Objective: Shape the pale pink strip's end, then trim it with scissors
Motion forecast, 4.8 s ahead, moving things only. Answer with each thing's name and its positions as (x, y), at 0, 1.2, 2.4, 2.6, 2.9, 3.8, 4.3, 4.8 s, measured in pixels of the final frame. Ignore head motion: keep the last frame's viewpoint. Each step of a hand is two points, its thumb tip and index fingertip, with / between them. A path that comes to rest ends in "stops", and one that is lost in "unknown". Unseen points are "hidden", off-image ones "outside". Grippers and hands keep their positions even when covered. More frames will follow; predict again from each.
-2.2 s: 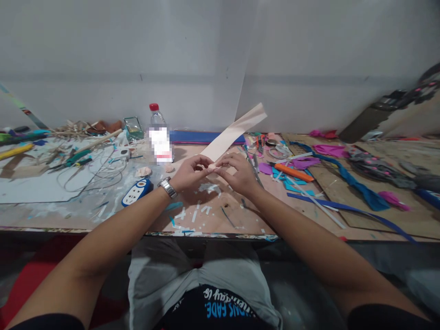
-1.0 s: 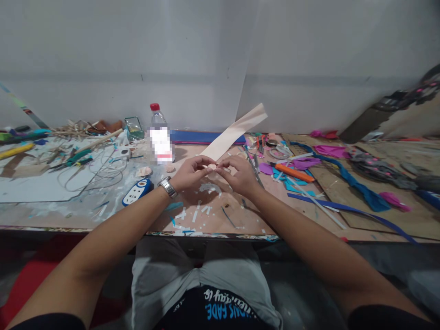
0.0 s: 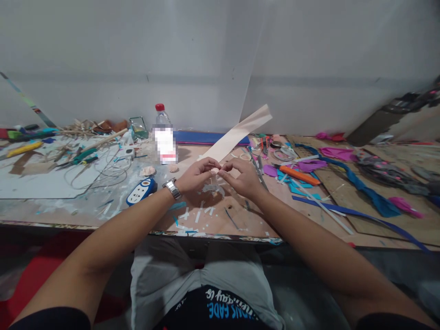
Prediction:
small pale pink crepe paper piece: (215, 171) (216, 168) (211, 186) (215, 171) (218, 163) (217, 166) (217, 175) (216, 177)
left hand: (218, 172)/(220, 168) (218, 172)/(223, 162) (220, 175)/(225, 161) (212, 158)/(214, 162) (217, 166)/(211, 164) (219, 173)/(218, 161) (222, 180)/(224, 182) (223, 184)/(220, 191)
right hand: (218, 172)/(223, 173) (219, 171)/(221, 173) (215, 187)/(214, 180) (217, 176)/(219, 169) (221, 169)/(224, 162) (221, 168)/(220, 163) (219, 174)/(217, 176) (219, 174)/(216, 174)

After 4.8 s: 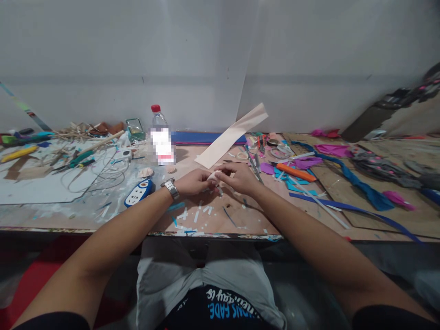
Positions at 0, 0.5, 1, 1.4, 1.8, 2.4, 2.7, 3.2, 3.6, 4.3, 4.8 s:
left hand: (220, 183)/(218, 190) (221, 183)/(216, 190) (217, 173)/(213, 182) (218, 178)/(217, 185) (219, 175)/(211, 180) (217, 172)/(211, 179) (218, 174)/(213, 181) (219, 174)/(214, 182) (218, 171)/(213, 180) stops

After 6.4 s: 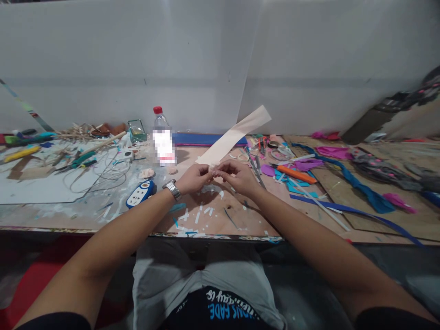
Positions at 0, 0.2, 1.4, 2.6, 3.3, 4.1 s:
right hand: (216, 172)/(218, 171) (216, 173)/(224, 169) (217, 177)/(219, 159) (215, 175)/(214, 173) (215, 176)/(219, 179) (218, 173)/(218, 174)

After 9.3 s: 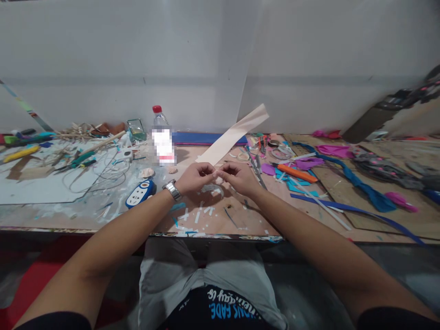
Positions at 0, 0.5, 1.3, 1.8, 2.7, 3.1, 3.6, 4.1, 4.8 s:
left hand: (220, 174)/(214, 177) (221, 176)/(217, 179) (220, 175)/(214, 182) (218, 173)/(213, 180) (221, 176)/(216, 182) (219, 181)/(215, 187) (221, 182)/(214, 189) (222, 181)/(215, 189) (219, 175)/(217, 179)

